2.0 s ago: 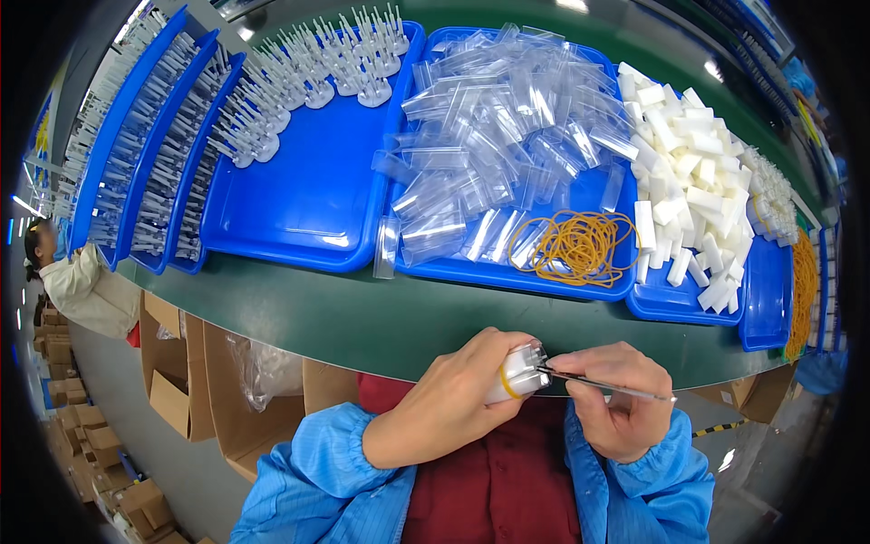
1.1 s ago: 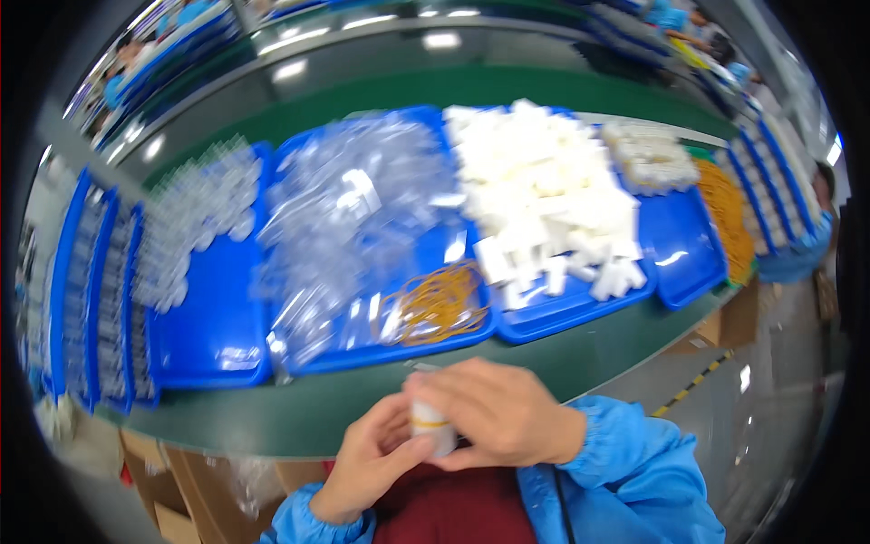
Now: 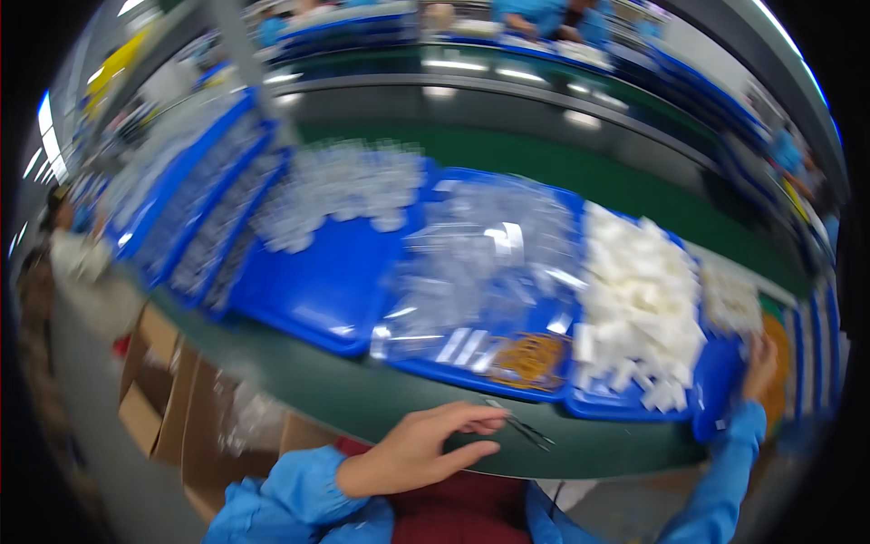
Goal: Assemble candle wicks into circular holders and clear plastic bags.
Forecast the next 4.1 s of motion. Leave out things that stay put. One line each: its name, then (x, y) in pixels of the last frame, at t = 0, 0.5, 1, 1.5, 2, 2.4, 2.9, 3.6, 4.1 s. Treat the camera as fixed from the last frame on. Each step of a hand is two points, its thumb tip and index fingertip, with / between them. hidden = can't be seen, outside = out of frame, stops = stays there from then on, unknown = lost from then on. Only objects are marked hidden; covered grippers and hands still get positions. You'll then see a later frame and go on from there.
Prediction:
round holder with white wick prongs: hidden hidden (308, 274) (310, 276) (506, 440) (506, 439) (498, 430) stops
white foam piece: hidden hidden hidden (630, 386) (570, 369) (557, 387) (539, 407) (511, 439) (513, 454)
left hand: (489, 450)/(504, 411) (299, 247)/(298, 237) (307, 283)/(305, 269) (308, 302)/(307, 289) (478, 466)/(502, 463) (473, 471)/(499, 466) (462, 460)/(502, 458) (471, 452)/(483, 444) (469, 452)/(483, 444)
right hand: (758, 339)/(763, 335) (748, 352)/(752, 337) (639, 383)/(645, 369) (635, 391)/(634, 373) (585, 359)/(583, 343) (571, 378)/(570, 364) (550, 405)/(548, 383) (526, 437)/(525, 408) (513, 464)/(515, 436)

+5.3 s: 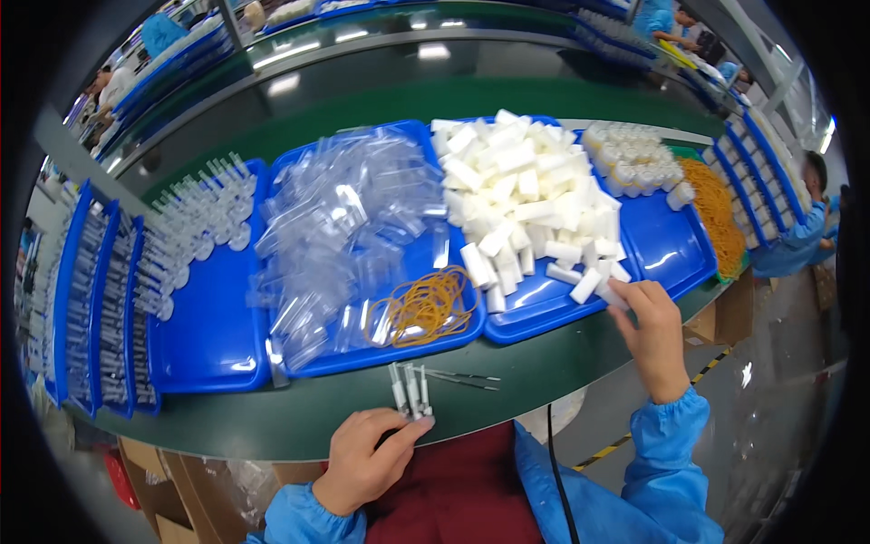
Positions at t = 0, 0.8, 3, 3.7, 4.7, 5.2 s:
round holder with white wick prongs: (413, 400) (449, 415) (448, 395) (448, 382) (431, 403) (435, 405)
white foam piece: hidden (455, 371) (461, 404) (470, 394) (451, 403) (454, 403)
white foam piece: hidden hidden hidden hidden (561, 298) (533, 295)
left hand: (407, 438)/(428, 421) (435, 461)/(455, 441) (445, 419)/(437, 395) (456, 419)/(454, 394) (426, 436)/(442, 427) (428, 441)/(445, 429)
right hand: (622, 309)/(620, 277) (463, 351)/(458, 343) (438, 385)/(464, 378) (467, 355)/(474, 344) (584, 293)/(577, 288) (536, 309)/(535, 292)

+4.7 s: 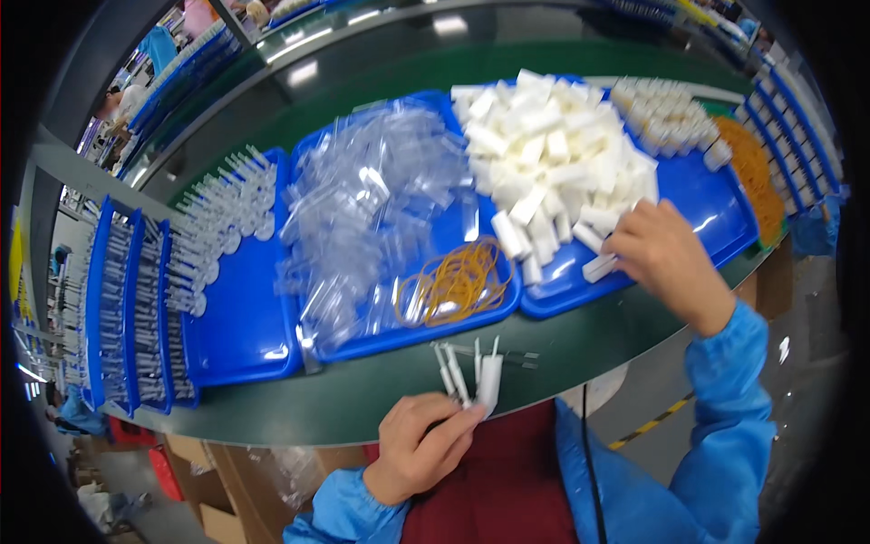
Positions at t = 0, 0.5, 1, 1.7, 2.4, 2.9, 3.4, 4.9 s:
round holder with white wick prongs: (468, 384) (472, 386) (478, 393) (472, 395) (468, 385) (474, 391) (464, 391) (481, 401)
white foam piece: (489, 384) (492, 384) (502, 391) (503, 381) (477, 385) (490, 392) (485, 399) (504, 405)
white foam piece: (601, 267) (571, 264) (473, 373) (471, 399) (464, 382) (469, 386) (458, 385) hidden
white foam piece: hidden hidden (567, 253) (567, 253) (574, 255) (485, 330) (453, 394) hidden
left hand: (464, 419)/(478, 410) (466, 423)/(482, 412) (467, 432)/(490, 418) (463, 418)/(452, 399) (461, 425)/(478, 409) (468, 443)/(490, 417) (458, 437)/(478, 421) (468, 452)/(495, 427)
right hand: (625, 261)/(617, 255) (575, 280)/(572, 262) (479, 359)/(474, 345) (475, 405)/(479, 383) (581, 261)/(586, 245) (485, 346)/(485, 284) (468, 376)/(464, 365) (500, 356)/(490, 332)

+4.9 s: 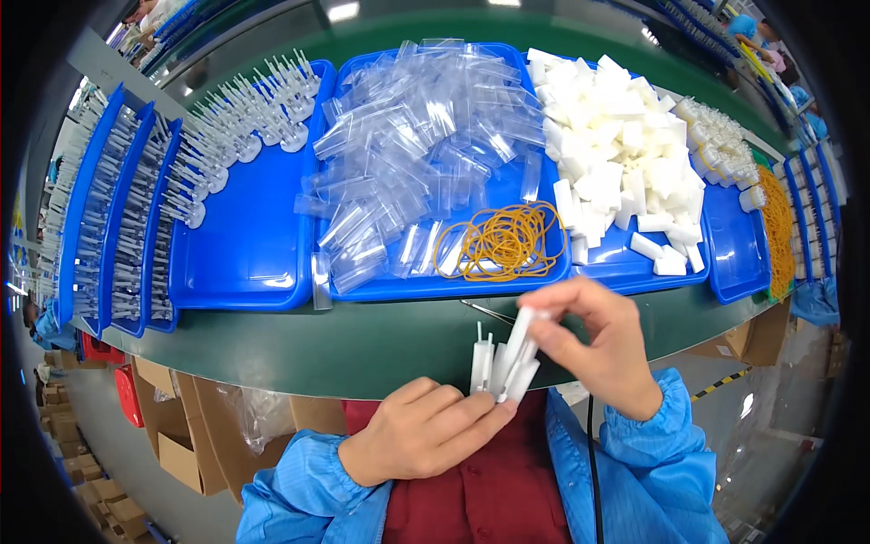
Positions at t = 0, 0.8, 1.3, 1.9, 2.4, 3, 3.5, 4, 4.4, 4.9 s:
round holder with white wick prongs: (498, 373) (484, 367) (450, 361) (486, 366) (504, 373) (510, 357) (516, 354) (506, 353) (495, 348) (409, 361)
white foam piece: (522, 337) (507, 365) (466, 360) hidden hidden hidden hidden hidden hidden hidden
white foam piece: (647, 246) (647, 246) (590, 295) (496, 360) (519, 380) (515, 359) hidden hidden hidden hidden
left hand: (472, 425)/(509, 403) (466, 406)/(473, 395) (443, 416)/(470, 389) (468, 413)/(495, 394) (475, 415)/(484, 401) (476, 397)/(481, 387) (478, 407)/(498, 400) (492, 394)/(474, 314) (477, 389)/(455, 323) (399, 400)/(369, 356)
right hand: (533, 328)/(529, 300) (527, 365)/(534, 322) (643, 245)/(637, 229) (504, 348)/(496, 324) (497, 408)/(507, 366) (514, 374)/(510, 323) (516, 401)/(516, 298) (515, 387)/(505, 307) (520, 374)/(520, 341) (460, 236)/(458, 205)

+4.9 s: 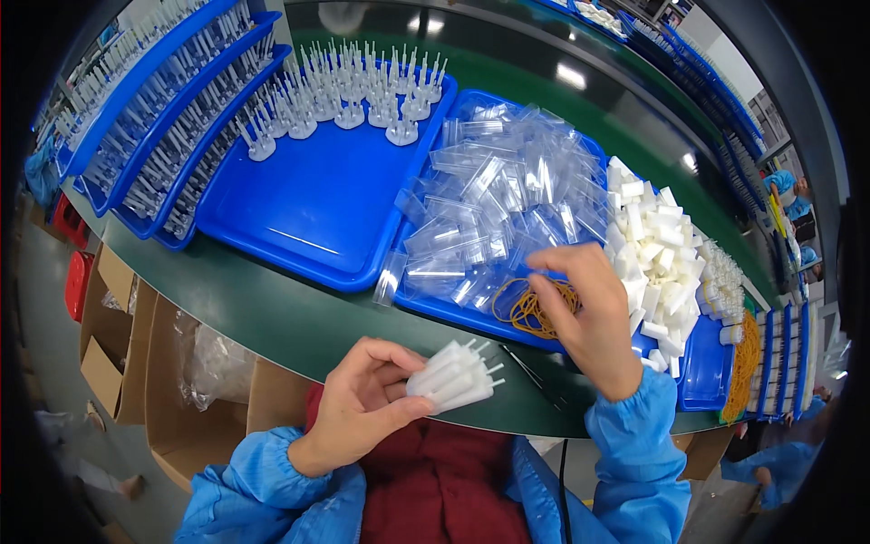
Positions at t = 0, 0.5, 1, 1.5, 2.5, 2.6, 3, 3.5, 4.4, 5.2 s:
round holder with white wick prongs: (450, 379) (465, 357) (481, 367) (472, 373) (477, 379) (477, 377) (473, 373) (472, 367) (505, 384) (466, 367)
clear plastic sleeve: hidden (553, 263) (535, 367) (513, 383) (501, 386) (495, 387) (484, 383) (484, 382) (507, 394) (474, 381)
left hand: (426, 412)/(413, 364) (448, 389)/(450, 354) (459, 392)/(467, 364) (475, 396)/(487, 371) (482, 400)/(490, 374) (481, 402)/(491, 374) (479, 397)/(485, 369) (479, 396)/(492, 364) (476, 418)/(462, 374) (453, 392)/(466, 360)
right hand: (529, 289)/(541, 265) (567, 282)/(566, 260) (550, 359)/(546, 346) (527, 381)/(529, 364) (526, 379)/(530, 367) (531, 375)/(529, 365) (530, 375)/(529, 365) (529, 374)/(530, 359) (514, 410)/(560, 350) (522, 271)/(522, 236)

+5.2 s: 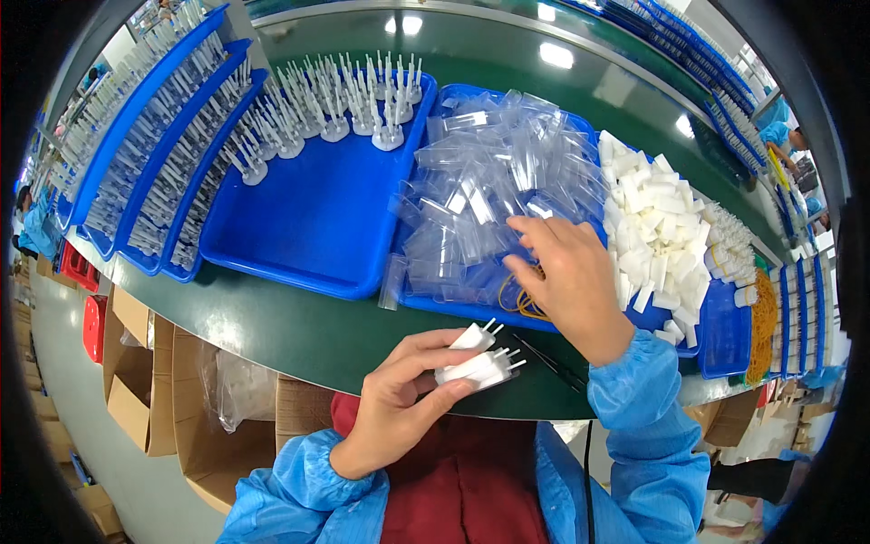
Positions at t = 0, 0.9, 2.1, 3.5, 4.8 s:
round holder with white wick prongs: (476, 360) (485, 354) (489, 357) (513, 368) (494, 352)
clear plastic sleeve: hidden (543, 327) (514, 368) (514, 366) (507, 363)
left hand: (466, 386)/(475, 353) (478, 379)/(486, 345) (493, 376)/(494, 353) (502, 393)/(504, 346) (491, 379)/(494, 344)
right hand: (522, 258)/(517, 224) (558, 309)/(556, 275) (519, 379)/(548, 365) (501, 394)/(530, 343) (560, 321)/(570, 288)

